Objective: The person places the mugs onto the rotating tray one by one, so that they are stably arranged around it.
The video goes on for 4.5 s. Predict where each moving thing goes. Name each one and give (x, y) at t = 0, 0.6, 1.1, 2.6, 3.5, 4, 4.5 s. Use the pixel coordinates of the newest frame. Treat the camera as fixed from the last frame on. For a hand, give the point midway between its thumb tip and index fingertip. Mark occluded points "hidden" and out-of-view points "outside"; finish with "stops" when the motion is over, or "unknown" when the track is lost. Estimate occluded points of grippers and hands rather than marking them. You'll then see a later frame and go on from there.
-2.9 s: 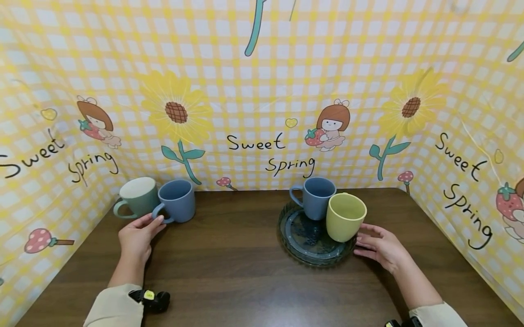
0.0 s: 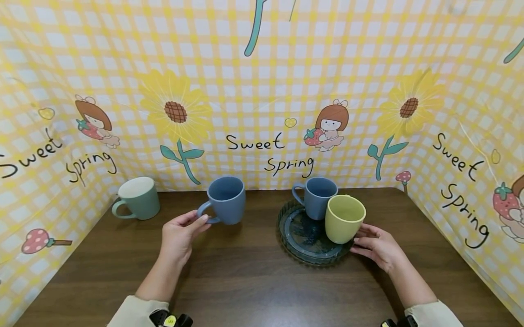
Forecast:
blue mug: (227, 200) (242, 198) (254, 197) (289, 197) (294, 204) (297, 205) (299, 203)
blue mug: (319, 198) (319, 198) (319, 198) (319, 198) (323, 197) (327, 197) (331, 197)
left hand: (198, 214) (213, 210) (224, 208) (261, 207) (271, 216) (272, 218) (271, 212)

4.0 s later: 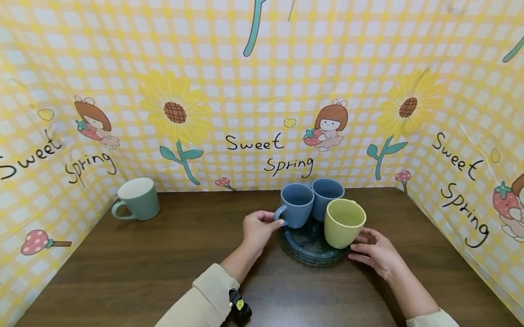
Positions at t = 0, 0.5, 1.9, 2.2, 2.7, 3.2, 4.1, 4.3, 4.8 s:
left hand: (272, 218) (270, 212) (254, 215) (246, 216) (233, 217) (213, 218) (184, 221) (178, 221) (163, 221)
right hand: (344, 235) (346, 237) (341, 225) stops

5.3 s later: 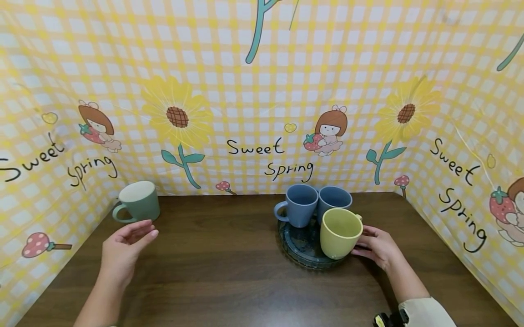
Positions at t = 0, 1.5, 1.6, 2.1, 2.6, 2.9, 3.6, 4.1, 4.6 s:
green mug with white inside: (140, 202) (140, 202) (140, 202) (140, 202) (140, 202) (141, 201) (144, 206) (152, 208) (160, 210)
left hand: (149, 225) (111, 214) (112, 213) (113, 212) (116, 212) (116, 211) (118, 216) (125, 219) (131, 221)

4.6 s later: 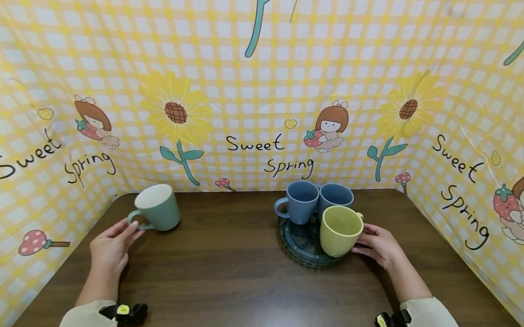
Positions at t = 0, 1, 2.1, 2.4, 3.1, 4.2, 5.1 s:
blue mug: (302, 203) (302, 203) (306, 200) (307, 200) (310, 199) (311, 198) (315, 198)
green mug with white inside: (158, 208) (166, 209) (183, 206) (191, 205) (206, 206) (226, 204) (241, 203)
yellow mug: (341, 231) (341, 231) (337, 233) (335, 233) (332, 234) (330, 234) (325, 234)
blue mug: (336, 199) (336, 199) (340, 201) (342, 203) (344, 205) (345, 206) (347, 211)
left hand: (129, 218) (137, 221) (154, 218) (160, 217) (175, 216) (195, 214) (209, 212)
right hand: (342, 227) (342, 228) (344, 236) (344, 237) (345, 240) (344, 237) (345, 243)

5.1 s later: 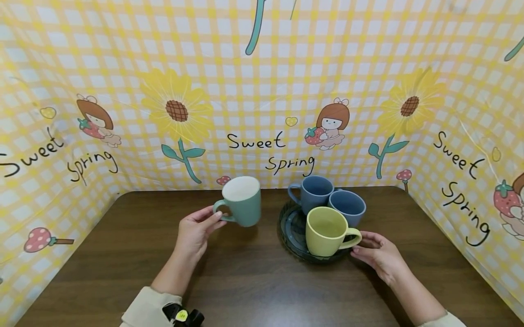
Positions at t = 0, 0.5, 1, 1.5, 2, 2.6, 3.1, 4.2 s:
blue mug: (316, 195) (318, 195) (319, 195) (320, 194) (323, 193) (326, 192) stops
green mug with white inside: (242, 201) (254, 202) (266, 202) (272, 199) (279, 198) (289, 199) (294, 196) (295, 201)
yellow mug: (326, 232) (324, 231) (323, 231) (321, 231) (317, 230) (315, 230) stops
blue mug: (348, 208) (348, 210) (349, 210) (349, 212) (349, 215) stops
left hand: (211, 209) (224, 209) (236, 209) (244, 205) (251, 204) (261, 205) (269, 207) (275, 218)

